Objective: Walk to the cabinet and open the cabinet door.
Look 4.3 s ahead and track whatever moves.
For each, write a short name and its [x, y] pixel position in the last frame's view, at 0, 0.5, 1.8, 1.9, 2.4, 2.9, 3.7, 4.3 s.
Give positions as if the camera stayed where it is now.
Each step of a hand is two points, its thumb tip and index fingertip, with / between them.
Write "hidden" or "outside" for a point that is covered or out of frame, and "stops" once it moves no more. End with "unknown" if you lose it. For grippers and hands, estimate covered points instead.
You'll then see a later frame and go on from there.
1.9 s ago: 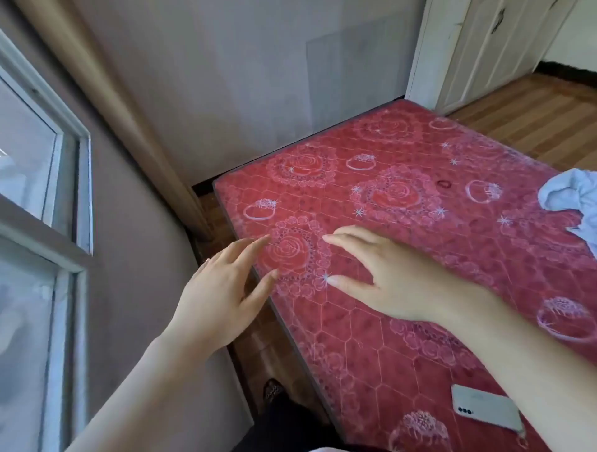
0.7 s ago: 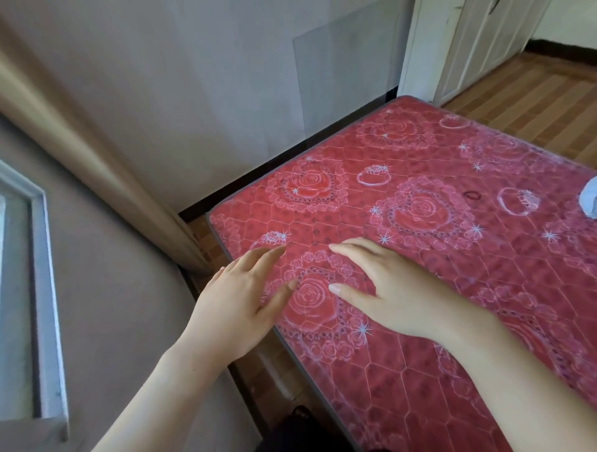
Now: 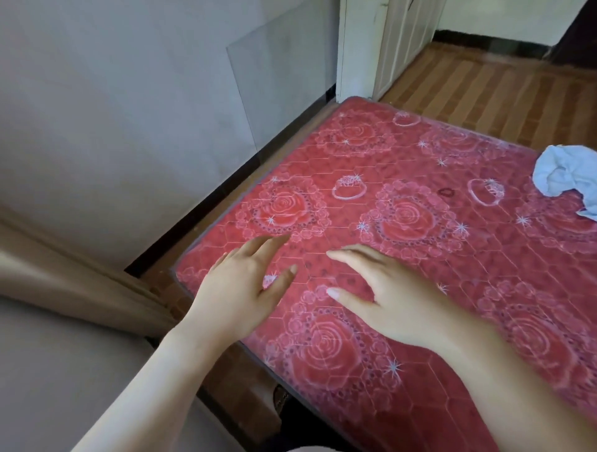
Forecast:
left hand: [299, 264]/[293, 230] [247, 251]/[244, 225] [139, 123]/[155, 112] [137, 118]/[155, 110] [99, 99]/[114, 91] [68, 75]/[91, 74] [69, 66]/[93, 66] [161, 22]/[179, 24]
right hand: [326, 288]/[320, 244] [273, 246]/[269, 212] [147, 131]/[162, 114] [138, 124]/[154, 108] [100, 104]/[118, 93] [82, 86]/[99, 75] [77, 69]/[92, 61] [168, 37]/[181, 33]

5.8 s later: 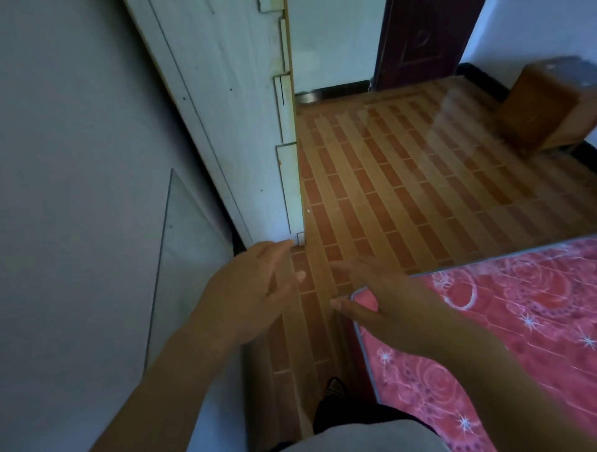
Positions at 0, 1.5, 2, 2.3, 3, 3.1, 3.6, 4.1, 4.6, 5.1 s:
left hand: [307, 269]/[299, 232] [377, 48]/[378, 43] [433, 18]/[431, 16] [431, 8]/[428, 8] outside outside outside outside outside outside
right hand: [330, 299]/[322, 262] [381, 60]/[384, 51] [439, 21]/[440, 16] [436, 12]/[436, 9] outside outside outside outside outside outside

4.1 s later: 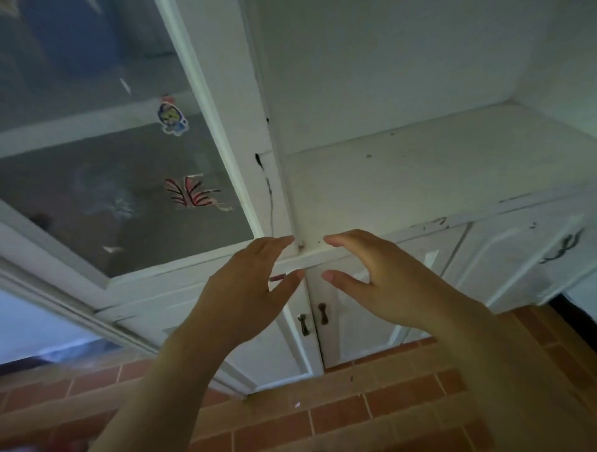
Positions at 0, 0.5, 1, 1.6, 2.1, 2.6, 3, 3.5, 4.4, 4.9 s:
left hand: [307, 268]/[301, 230] [266, 179]/[253, 126] outside unknown
right hand: [322, 270]/[318, 230] [276, 159]/[267, 114] outside unknown

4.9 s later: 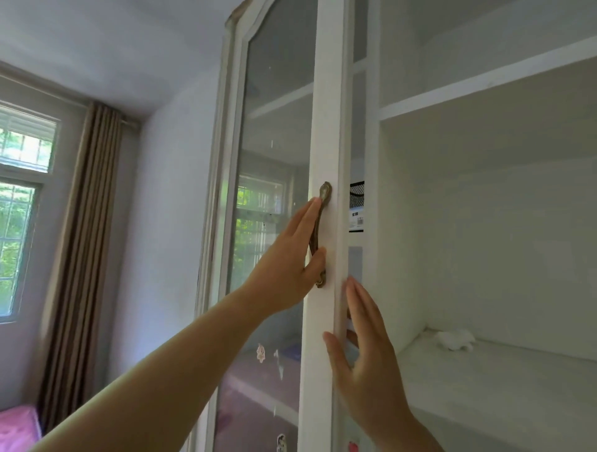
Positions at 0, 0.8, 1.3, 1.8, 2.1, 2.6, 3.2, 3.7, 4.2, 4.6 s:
white-framed glass cabinet door: [278, 214] [249, 202] [223, 199] [195, 193] [191, 190] [179, 210] [150, 218] [137, 211] [134, 218] [137, 220]
left hand: [326, 248]/[322, 197] [269, 242]/[265, 185] [213, 238]/[209, 175] [138, 191]/[145, 132] [195, 202]/[184, 126] [120, 198]/[105, 119] [56, 197]/[43, 121] [6, 195]/outside outside outside
right hand: [326, 327]/[347, 279] [242, 345]/[291, 288] [154, 356]/[221, 289] [69, 368]/[133, 290] [67, 370]/[131, 292] outside/[56, 286] outside/[4, 278] outside outside outside

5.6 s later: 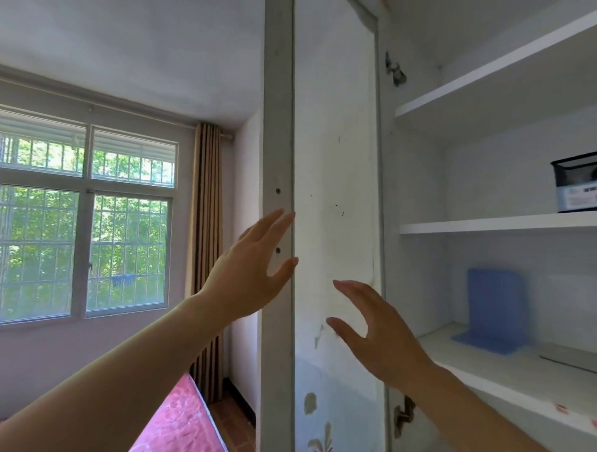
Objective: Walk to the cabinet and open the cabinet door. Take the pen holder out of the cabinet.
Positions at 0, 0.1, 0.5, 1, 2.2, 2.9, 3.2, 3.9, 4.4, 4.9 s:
black mesh pen holder with blue label: [577, 184] [577, 184] [577, 184] [577, 184] [577, 184] [577, 184] [588, 185] [542, 186] stops
left hand: [300, 258]/[294, 207] [313, 254]/[309, 207] [422, 255]/[415, 216] [509, 249]/[502, 219] [533, 177]/[533, 159] [530, 169]/[529, 156] [530, 179]/[531, 169] [525, 174]/[523, 160] [527, 184]/[515, 162] [515, 178]/[509, 161]
right hand: [328, 317]/[331, 276] [358, 311]/[356, 271] [469, 293]/[464, 259] [557, 265]/[548, 237] [550, 186]/[552, 163] [537, 169]/[533, 144] [555, 176]/[561, 161] [531, 174]/[528, 155] [526, 178]/[534, 154] [539, 169]/[537, 153]

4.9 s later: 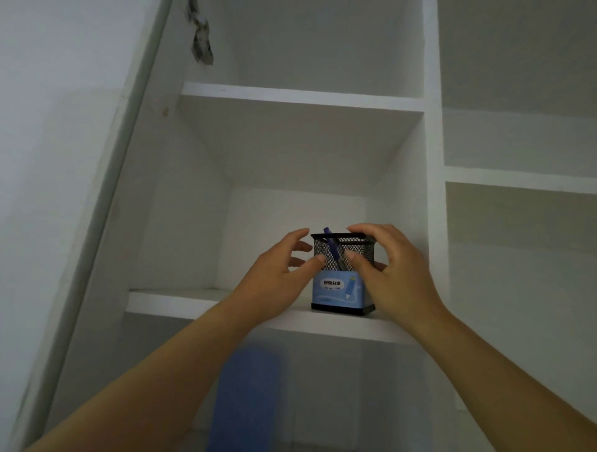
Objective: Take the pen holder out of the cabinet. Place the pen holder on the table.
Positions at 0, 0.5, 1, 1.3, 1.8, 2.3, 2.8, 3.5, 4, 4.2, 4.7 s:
black mesh pen holder with blue label: [342, 273] [366, 280] outside outside hidden hidden hidden hidden hidden hidden hidden
left hand: [321, 253]/[313, 225] [332, 244]/[327, 211] outside/[325, 387] outside unknown
right hand: [347, 249]/[348, 227] [379, 244]/[386, 226] outside/[463, 436] outside unknown

